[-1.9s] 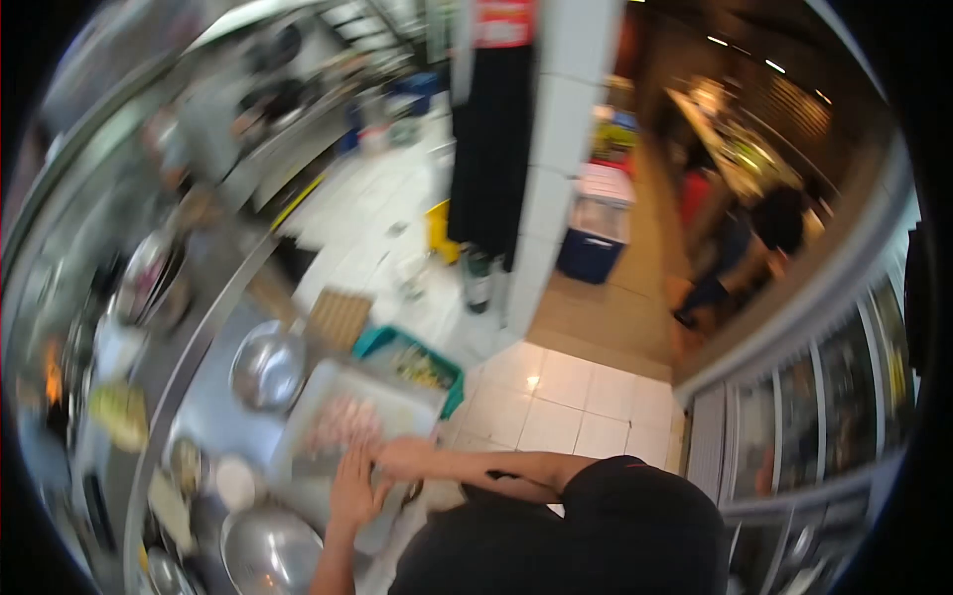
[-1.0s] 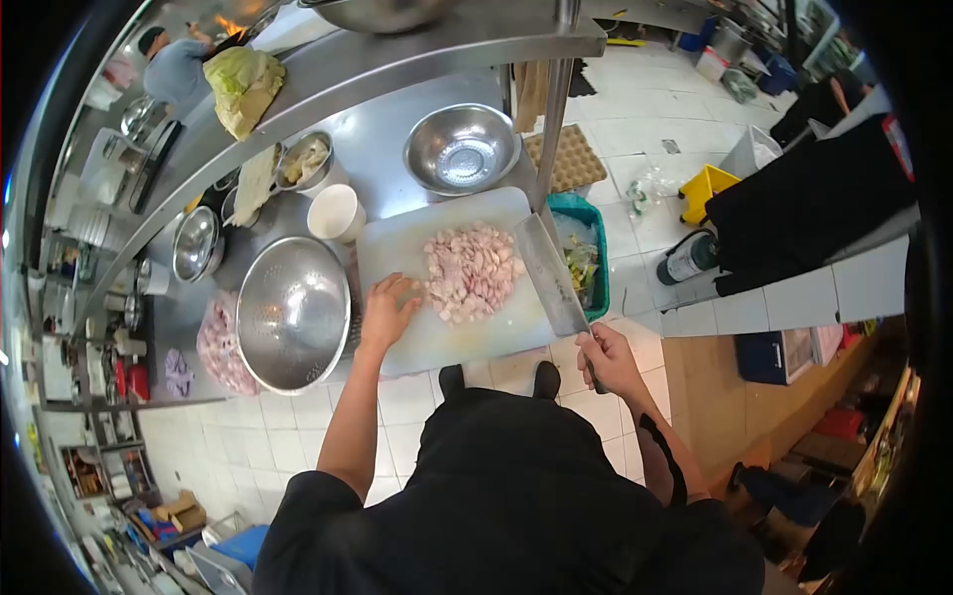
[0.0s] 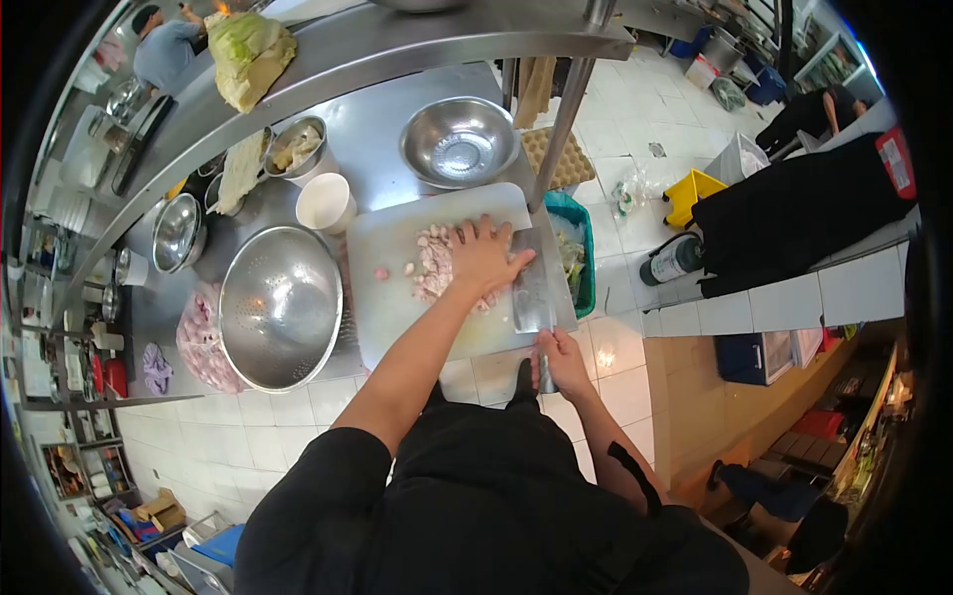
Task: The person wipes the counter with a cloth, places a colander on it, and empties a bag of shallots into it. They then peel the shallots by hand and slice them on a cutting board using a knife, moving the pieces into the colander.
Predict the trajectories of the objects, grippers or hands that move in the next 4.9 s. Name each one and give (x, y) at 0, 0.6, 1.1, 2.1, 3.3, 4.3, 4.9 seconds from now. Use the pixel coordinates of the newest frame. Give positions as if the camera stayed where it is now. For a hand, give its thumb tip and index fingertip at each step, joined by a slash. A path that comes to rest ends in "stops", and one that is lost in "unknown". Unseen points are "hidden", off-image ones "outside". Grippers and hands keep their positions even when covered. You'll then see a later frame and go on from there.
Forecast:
steel cleaver: (532, 292) (523, 298) (355, 298) (549, 320) (348, 325) (464, 240) (513, 285)
pile of sliced shallots: (451, 268) (444, 270) (412, 294) (456, 270) (272, 330) (290, 314) (290, 314)
left hand: (525, 250)/(500, 218) (524, 248)/(518, 235) (322, 232)/(315, 221) (462, 299)/(449, 260) (300, 263)/(281, 247) (391, 248)/(394, 241) (440, 327)/(391, 280)
right hand: (542, 327)/(536, 339) (521, 323)/(521, 339) (359, 322)/(370, 335) (560, 354)/(555, 370) (375, 347)/(384, 348) (520, 257)/(515, 247) (548, 326)/(556, 329)

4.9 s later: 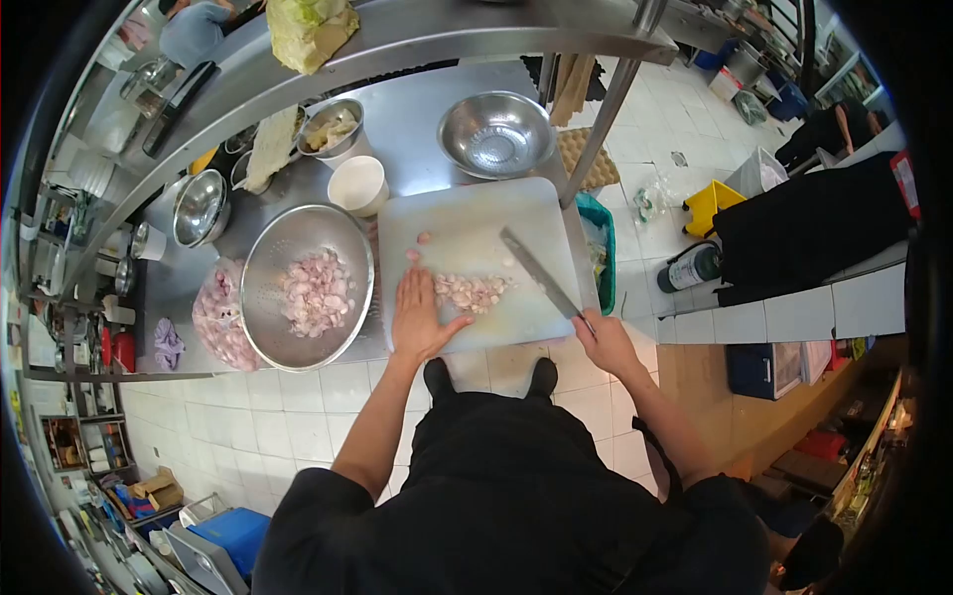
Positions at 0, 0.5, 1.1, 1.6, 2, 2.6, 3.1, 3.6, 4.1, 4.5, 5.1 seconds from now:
steel cleaver: (543, 277) (567, 317) (509, 287) (395, 299) (480, 253) (530, 304) (531, 298) (527, 299) (498, 313) (490, 316) (344, 264)
left hand: (468, 315)/(422, 265) (535, 314)/(509, 246) (525, 281)/(503, 251) (347, 232)/(337, 218) (300, 242)/(292, 245) (319, 238)/(313, 235) (375, 335)/(373, 311) (375, 355)/(374, 348) (349, 286)/(349, 265) (453, 305)/(453, 283) (408, 310)/(377, 263)
right hand: (576, 318)/(583, 322) (571, 352)/(563, 369) (506, 331)/(505, 342) (399, 312)/(407, 324) (521, 292)/(529, 299) (552, 335)/(557, 349) (552, 328)/(559, 340) (549, 331)/(554, 343) (523, 343)/(528, 349) (515, 343)/(520, 352) (393, 291)/(402, 303)

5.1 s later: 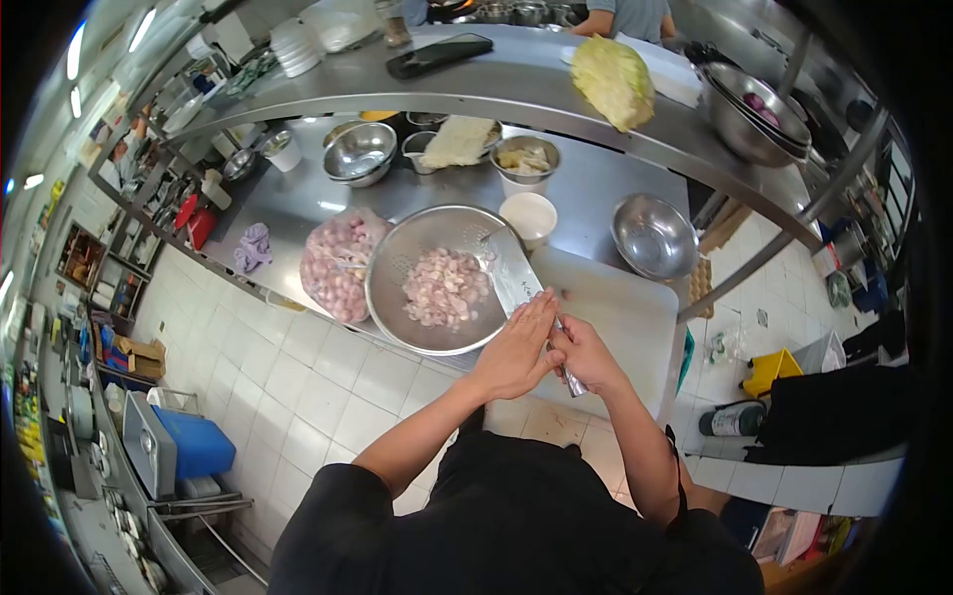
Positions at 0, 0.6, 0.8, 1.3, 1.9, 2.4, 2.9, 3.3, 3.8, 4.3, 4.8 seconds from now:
steel cleaver: (517, 281) (633, 327) (643, 349) (634, 347) (609, 316) (609, 309) (606, 322) (618, 344) (615, 349) (616, 349) (622, 353)
small peeled shallot: (566, 294) (566, 294) (566, 294) (599, 350) (609, 348) stops
left hand: (559, 347)/(551, 296) (464, 261)/(457, 245) (510, 262)/(500, 262) (603, 347)/(602, 343) (603, 349)/(609, 346) (598, 353)/(603, 348) (598, 352)/(606, 346) (601, 352)/(609, 346) (603, 351)/(609, 347) stops
right hand: (548, 326)/(548, 339) (629, 371)/(637, 372) (646, 387)/(653, 387) (640, 391)/(645, 381) (616, 362)/(623, 354) (610, 357)/(619, 349) (614, 362)/(622, 351) (625, 390)/(633, 382) (622, 394)/(630, 387) (622, 394)/(631, 386) (629, 395)/(637, 388)

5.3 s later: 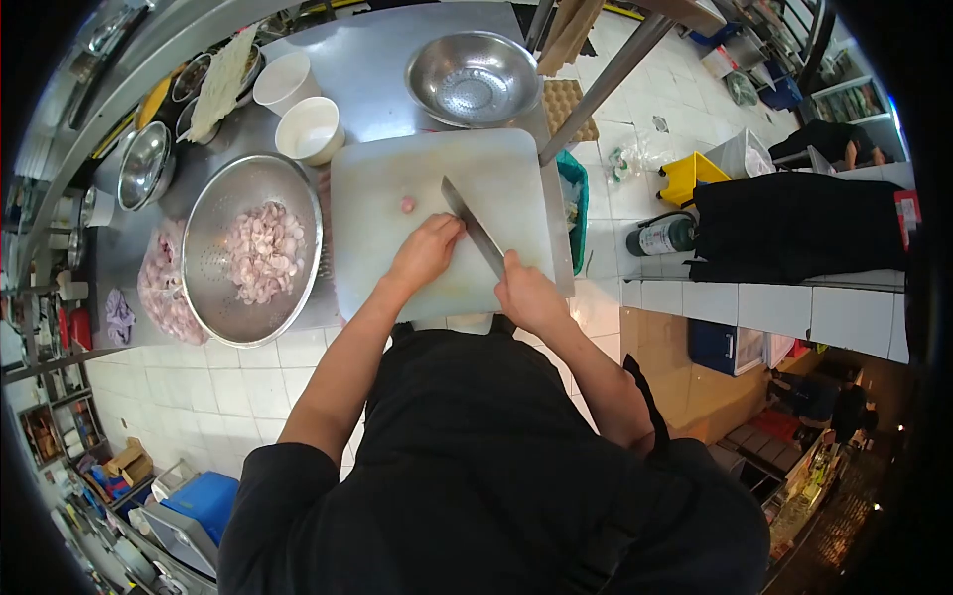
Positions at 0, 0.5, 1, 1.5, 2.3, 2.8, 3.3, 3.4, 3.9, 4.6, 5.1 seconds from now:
steel cleaver: (476, 231) (477, 239) (482, 230) (474, 232) (480, 227) (447, 234) (443, 226) (443, 230) (423, 207) (410, 201) (411, 201)
small peeled shallot: (460, 225) (458, 229) (461, 229) (479, 219) stops
small peeled shallot: (407, 204) (407, 204) (407, 204) (407, 204) (405, 197) (432, 236) stops
left hand: (454, 233)/(459, 229) (452, 231)/(458, 226) (451, 227)/(457, 223) (451, 234)/(458, 224) (422, 212)/(425, 202) (431, 238)/(432, 230) (430, 240)/(432, 231) stops
right hand: (501, 281)/(511, 268) (502, 284)/(512, 271) (517, 279)/(521, 268) (508, 283)/(516, 271) (509, 274)/(518, 263) (486, 280)/(487, 265) (480, 274)/(485, 259) (479, 273)/(484, 256) (457, 251)/(465, 238) (441, 243)/(450, 228) (441, 242)/(451, 230)

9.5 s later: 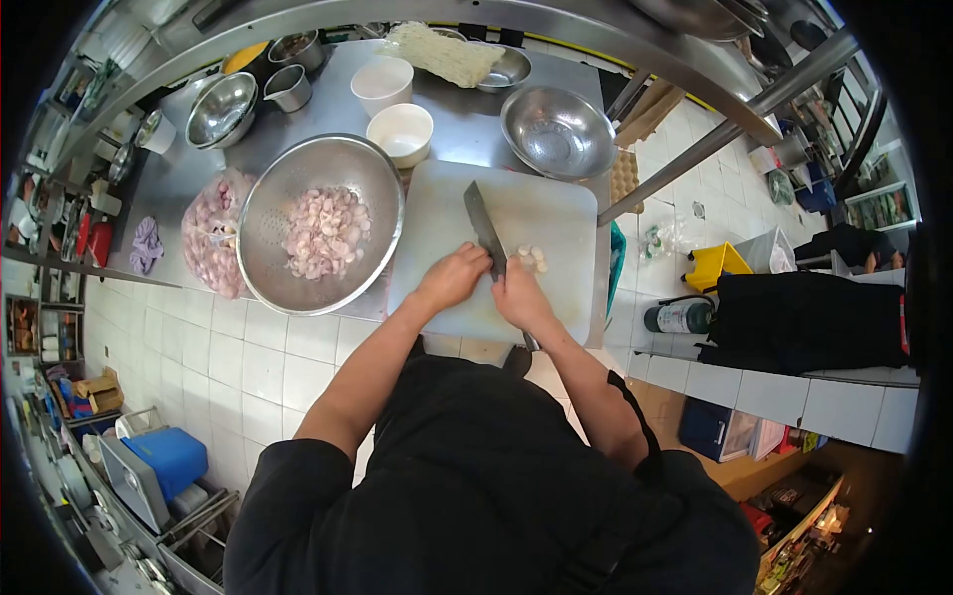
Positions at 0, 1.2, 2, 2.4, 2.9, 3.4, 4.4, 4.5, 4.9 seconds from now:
steel cleaver: (485, 231) (481, 233) (481, 249) (481, 257) (479, 264) (487, 249) (520, 256) stops
small peeled shallot: (490, 262) (482, 265) (523, 258) stops
handful of peeled shallots: hidden hidden hidden hidden hidden (228, 190) (387, 213) (459, 247) (475, 261)
left hand: (479, 269)/(485, 264) (469, 274)/(477, 266) (219, 204)/(221, 201) (237, 194)/(237, 190) (244, 200)/(240, 184) (237, 195)/(236, 192) (403, 213)/(405, 207) (467, 245)/(467, 237) (487, 274)/(494, 255)
right hand: (501, 273)/(508, 264) (497, 270)/(504, 260) (488, 294)/(498, 284) (492, 296)/(504, 293) (493, 302)/(503, 304) (497, 287)/(507, 286) (534, 295)/(538, 289) stops

